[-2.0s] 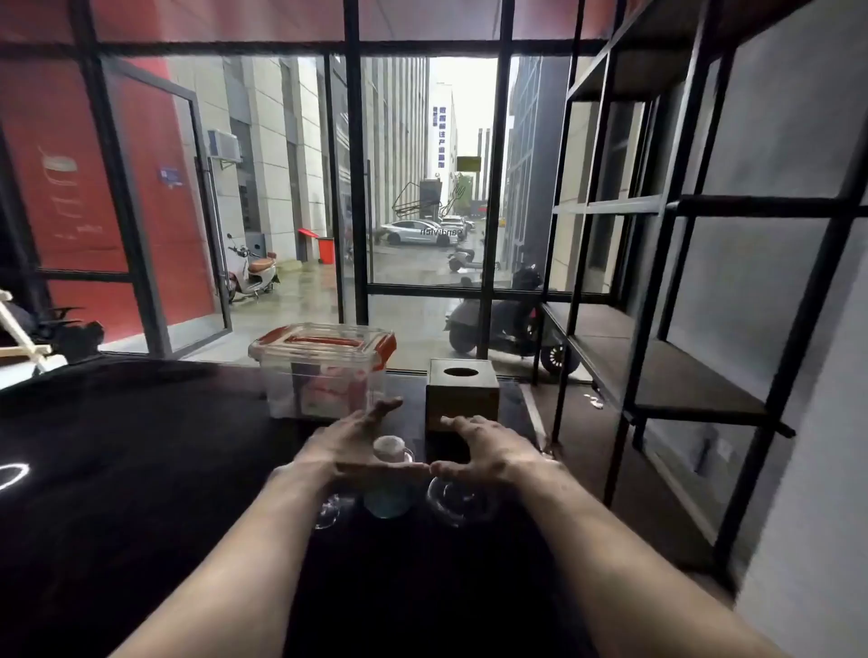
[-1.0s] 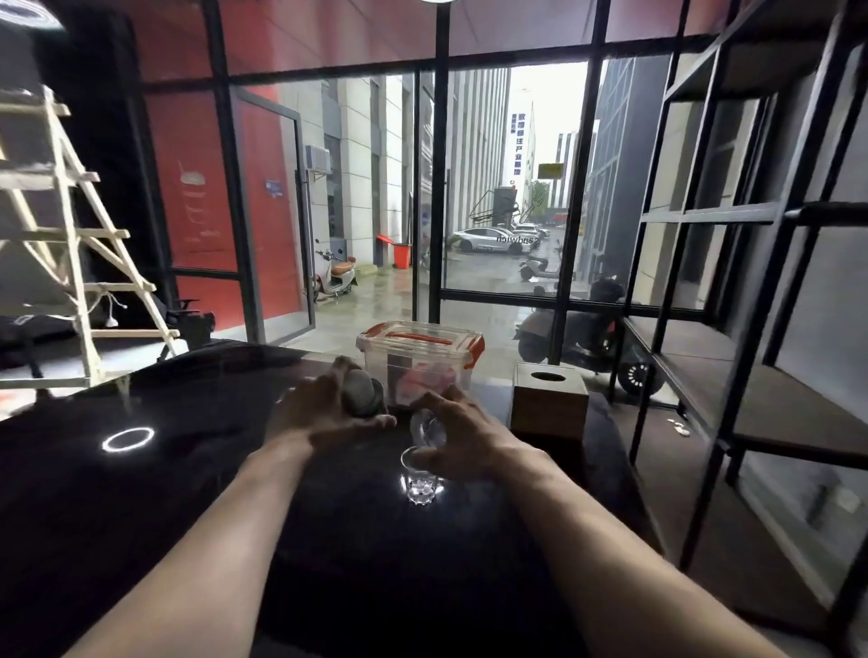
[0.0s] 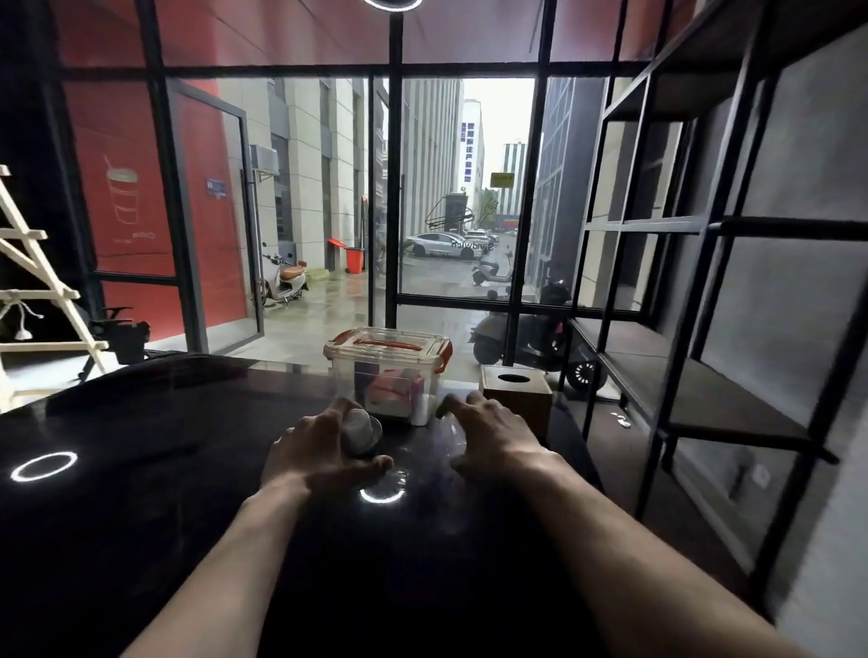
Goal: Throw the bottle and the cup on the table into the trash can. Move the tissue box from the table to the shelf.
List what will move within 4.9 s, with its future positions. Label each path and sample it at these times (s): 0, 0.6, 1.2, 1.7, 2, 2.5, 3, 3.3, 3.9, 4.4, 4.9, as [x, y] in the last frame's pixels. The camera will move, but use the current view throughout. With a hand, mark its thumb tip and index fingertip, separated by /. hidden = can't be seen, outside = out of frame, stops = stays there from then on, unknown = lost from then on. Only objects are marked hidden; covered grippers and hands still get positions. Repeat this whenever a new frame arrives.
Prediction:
small bottle with white cap: [359, 431] [644, 466] [849, 564] [705, 598] [654, 633] outside outside hidden hidden hidden hidden
clear plastic cup: [453, 437] [767, 481] outside [759, 639] outside outside outside hidden hidden hidden hidden
left hand: [397, 464]/[365, 421] [676, 507]/[635, 447] outside/[817, 532] [738, 625]/[690, 579] [686, 656]/[644, 613] outside outside outside outside/[611, 646] [767, 646]/[701, 580] [851, 620]/[773, 543]
right hand: [449, 454]/[437, 410] [768, 501]/[749, 455] outside [761, 653]/[732, 605] outside/[678, 641] outside outside outside outside [767, 650]/[736, 598] [840, 619]/[800, 558]

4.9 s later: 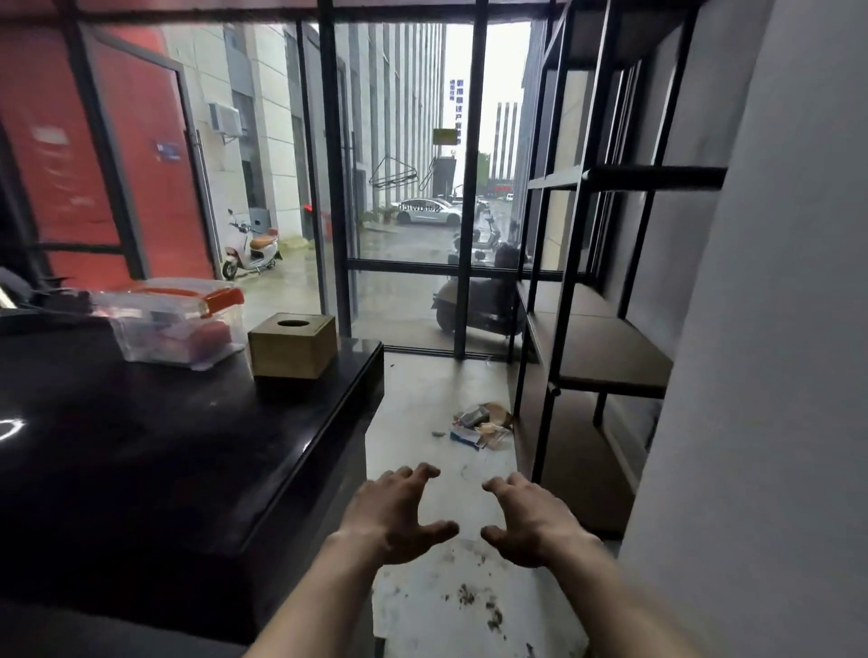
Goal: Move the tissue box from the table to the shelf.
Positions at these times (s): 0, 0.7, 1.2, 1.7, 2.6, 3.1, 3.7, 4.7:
wooden tissue box: [293, 345] [293, 345] [293, 345] [292, 344] [494, 341] [538, 338] [505, 286] [523, 264]
left hand: [459, 523]/[441, 463] [281, 348]/[260, 332] [254, 306]/[248, 319] [257, 327]/[265, 331] [462, 326]/[465, 332] [511, 324]/[512, 329] [488, 279]/[488, 283] [513, 259]/[516, 260]
right hand: [482, 527]/[485, 478] [357, 395]/[362, 380] [302, 327]/[331, 327] [304, 325]/[320, 334] [520, 320]/[522, 327] [562, 321]/[561, 328] [520, 272]/[521, 279] [532, 262]/[534, 264]

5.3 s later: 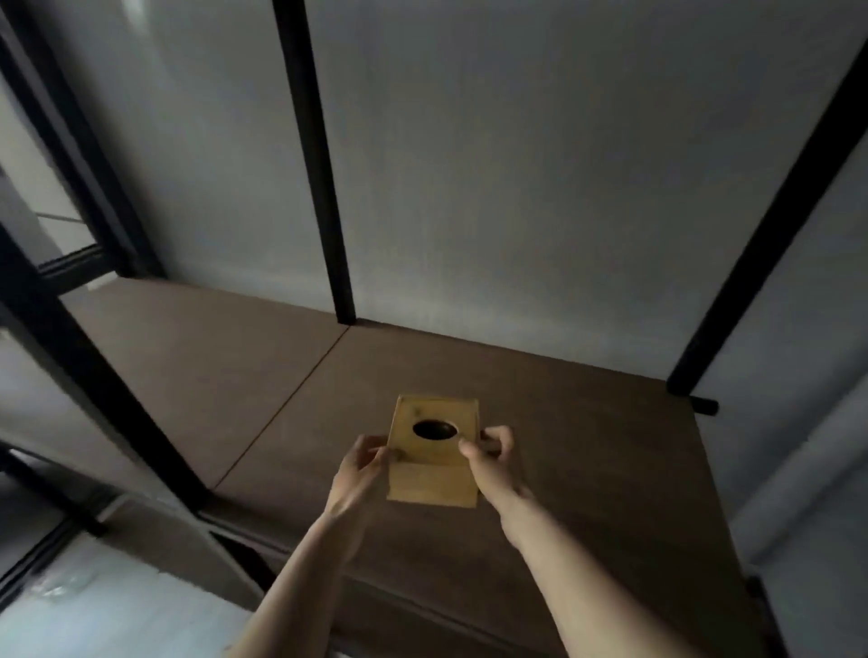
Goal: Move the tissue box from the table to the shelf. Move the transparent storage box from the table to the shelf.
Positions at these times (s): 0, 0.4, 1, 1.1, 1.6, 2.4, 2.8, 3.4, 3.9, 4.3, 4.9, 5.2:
wooden tissue box: [434, 449] [442, 483] [436, 509] stops
left hand: [393, 453]/[399, 446] [401, 486]/[409, 478] [400, 503]/[404, 494] [404, 500]/[403, 493] [461, 601]/[449, 505] unknown
right hand: [468, 441]/[479, 444] [467, 482]/[480, 479] [448, 523]/[476, 506] [449, 525]/[479, 506] [501, 611]/[531, 541] unknown

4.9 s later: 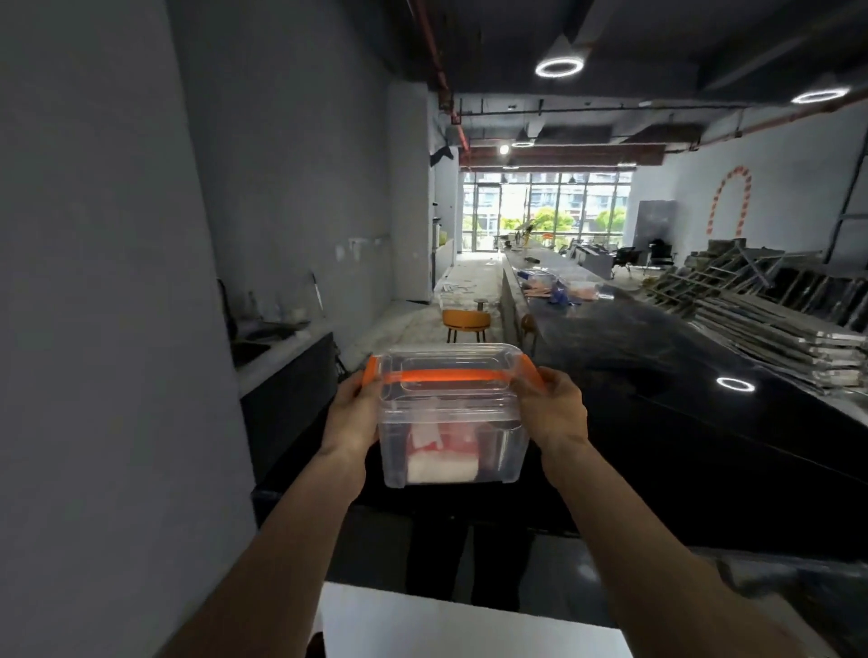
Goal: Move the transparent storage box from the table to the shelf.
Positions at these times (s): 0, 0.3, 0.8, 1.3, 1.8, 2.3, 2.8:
transparent storage box with orange handle: [450, 414] [214, 475] hidden hidden hidden hidden hidden
left hand: [389, 357]/[382, 370] [82, 451]/[92, 444] unknown
right hand: [507, 365]/[528, 369] [293, 404]/[326, 394] unknown

